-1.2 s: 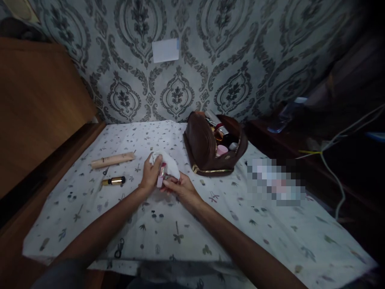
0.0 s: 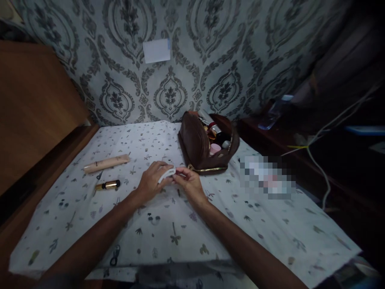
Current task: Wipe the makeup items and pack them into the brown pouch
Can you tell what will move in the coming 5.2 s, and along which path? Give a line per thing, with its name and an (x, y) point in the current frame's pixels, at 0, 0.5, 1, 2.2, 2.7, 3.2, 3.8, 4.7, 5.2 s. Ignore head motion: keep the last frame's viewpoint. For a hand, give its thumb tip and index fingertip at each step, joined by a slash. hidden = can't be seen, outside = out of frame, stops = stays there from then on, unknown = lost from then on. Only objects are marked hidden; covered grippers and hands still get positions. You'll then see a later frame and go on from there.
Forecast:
pink lip gloss tube: (177, 173) (204, 154) (248, 119) hidden hidden hidden hidden hidden hidden
gold and black makeup bottle: (108, 185) (108, 185) (108, 185) (108, 185) (108, 185) (114, 186) (153, 177) (171, 170) (166, 171)
white wiping tissue: (167, 173) (168, 165) hidden hidden (187, 170) (114, 180) (149, 177) (163, 176) (158, 177)
left hand: (171, 176)/(172, 169) (169, 155)/(170, 161) (200, 151)/(227, 148) (205, 153)/(219, 149) (182, 175)/(193, 169) (114, 185)/(118, 173) (153, 175)/(153, 173) (169, 176)/(168, 164) (162, 174)/(160, 175)
right hand: (170, 174)/(173, 171) (212, 157)/(209, 154) (247, 120)/(251, 119) (216, 144)/(216, 150) (203, 141)/(201, 143) (211, 125)/(208, 133) (140, 200)/(137, 201) (165, 173)/(163, 182) (166, 169)/(164, 179)

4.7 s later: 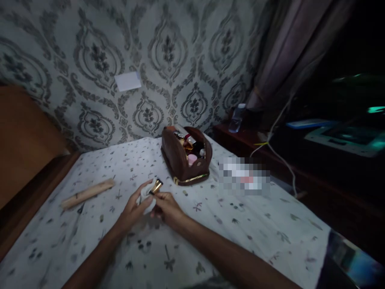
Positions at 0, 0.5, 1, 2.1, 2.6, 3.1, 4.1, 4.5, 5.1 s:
gold and black makeup bottle: (156, 188) (148, 191) (153, 197) (220, 144) (212, 133) hidden hidden hidden hidden
white wiping tissue: (147, 197) (143, 198) (137, 200) (182, 155) (182, 153) (181, 150) (179, 154) (169, 163) (182, 135)
left hand: (152, 195)/(152, 182) (145, 194)/(145, 195) (136, 184)/(139, 195) (176, 159)/(186, 146) (182, 153)/(187, 146) (172, 156)/(185, 145) (172, 160)/(186, 146) (168, 162)/(178, 150) (175, 137)/(185, 139)
right hand: (148, 193)/(148, 203) (148, 189)/(149, 200) (143, 203)/(143, 194) (214, 150)/(209, 144) (204, 140)/(206, 138) unknown

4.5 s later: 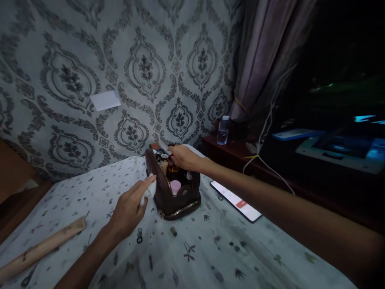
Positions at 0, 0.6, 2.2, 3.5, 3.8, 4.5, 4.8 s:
beige cosmetic tube: (43, 249) (43, 249) (43, 249) (99, 255) (109, 260) (103, 251) (120, 259)
white wiping tissue: (144, 197) (162, 157) (143, 160) (89, 275) (79, 280) (114, 284) (90, 266)
left hand: (143, 196)/(156, 178) (153, 161)/(165, 161) (139, 165)/(147, 154) (87, 277)/(96, 247) (78, 271)/(87, 246) (111, 285)/(119, 268) (89, 252)/(95, 254)
right hand: (171, 159)/(169, 156) (173, 171)/(170, 169) (173, 172)/(171, 176) outside/(84, 288) outside/(96, 271) (115, 286)/(119, 276) outside/(115, 278)

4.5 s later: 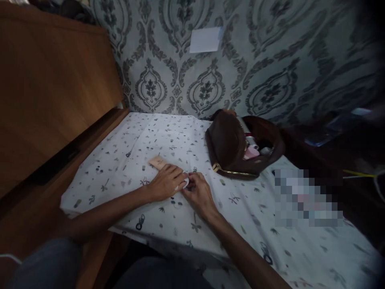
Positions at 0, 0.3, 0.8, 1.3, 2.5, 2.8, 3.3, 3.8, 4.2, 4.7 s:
beige cosmetic tube: (165, 167) (173, 175) (170, 172) (168, 170) (181, 171) (183, 168) (181, 161) (185, 167) (179, 165) (174, 159)
white wiping tissue: (185, 183) (164, 168) (155, 164) hidden (160, 162) hidden hidden hidden hidden hidden
left hand: (186, 182)/(187, 178) (166, 161)/(166, 165) (156, 154)/(158, 156) (183, 174)/(179, 176) (167, 155)/(164, 157) (173, 153)/(167, 156) (201, 177)/(196, 178) (179, 160)/(176, 161) (177, 147)/(171, 155) (204, 182)/(201, 172)
right hand: (182, 185)/(185, 182) (182, 187)/(183, 181) (183, 185)/(183, 175) (184, 185)/(183, 180) (182, 183)/(185, 177) (185, 183)/(187, 174) (193, 182)/(194, 177) (190, 177)/(192, 177) (191, 178)/(189, 168) (194, 179)/(191, 174)

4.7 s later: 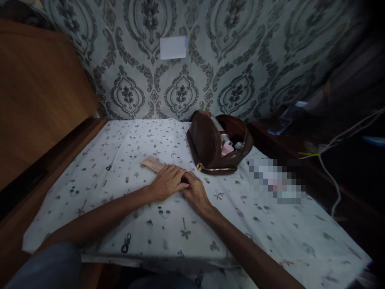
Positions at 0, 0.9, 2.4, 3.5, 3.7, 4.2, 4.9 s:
beige cosmetic tube: (156, 166) (166, 174) (154, 175) (165, 178) (149, 173) (162, 176) (166, 177)
white wiping tissue: hidden hidden (176, 179) hidden hidden (146, 172) (156, 173)
left hand: (189, 185)/(185, 175) (164, 156)/(160, 162) (178, 186)/(172, 176) (170, 177)/(168, 173) (182, 189)/(183, 175) (145, 178)/(150, 165) (159, 178)/(160, 167)
right hand: (180, 183)/(176, 178) (177, 183)/(175, 175) (176, 186)/(177, 176) (177, 186)/(177, 181) (178, 186)/(179, 184) (178, 185)/(174, 174) (175, 182)/(178, 186)

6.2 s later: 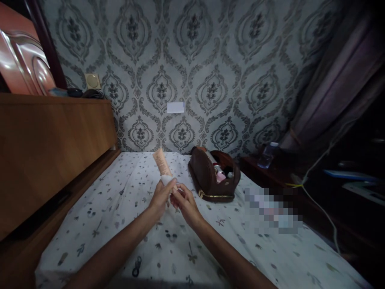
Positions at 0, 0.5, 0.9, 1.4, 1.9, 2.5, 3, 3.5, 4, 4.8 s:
beige cosmetic tube: (163, 166) (164, 185) (174, 163) (185, 181) (188, 182) (179, 174) (160, 220) (173, 198) (165, 215) (181, 190)
white wiping tissue: (167, 181) (164, 166) (166, 179) (167, 189) (167, 200) (170, 185) (150, 176) (165, 218) (154, 186) (181, 205)
left hand: (176, 178)/(173, 183) (160, 159)/(164, 160) (179, 181)/(173, 180) (165, 170)/(168, 185) (169, 176)/(173, 188) (174, 181)/(176, 182) (158, 167)/(158, 175) (174, 213)/(177, 208) (157, 180)/(157, 183) (191, 245)/(209, 234)
right hand: (172, 188)/(173, 191) (176, 204)/(173, 207) (171, 190)/(172, 195) (184, 177)/(183, 179) (175, 187)/(178, 186) (178, 187)/(171, 184) (165, 224)/(157, 233) (175, 222)/(171, 213) (167, 234)/(164, 237) unknown

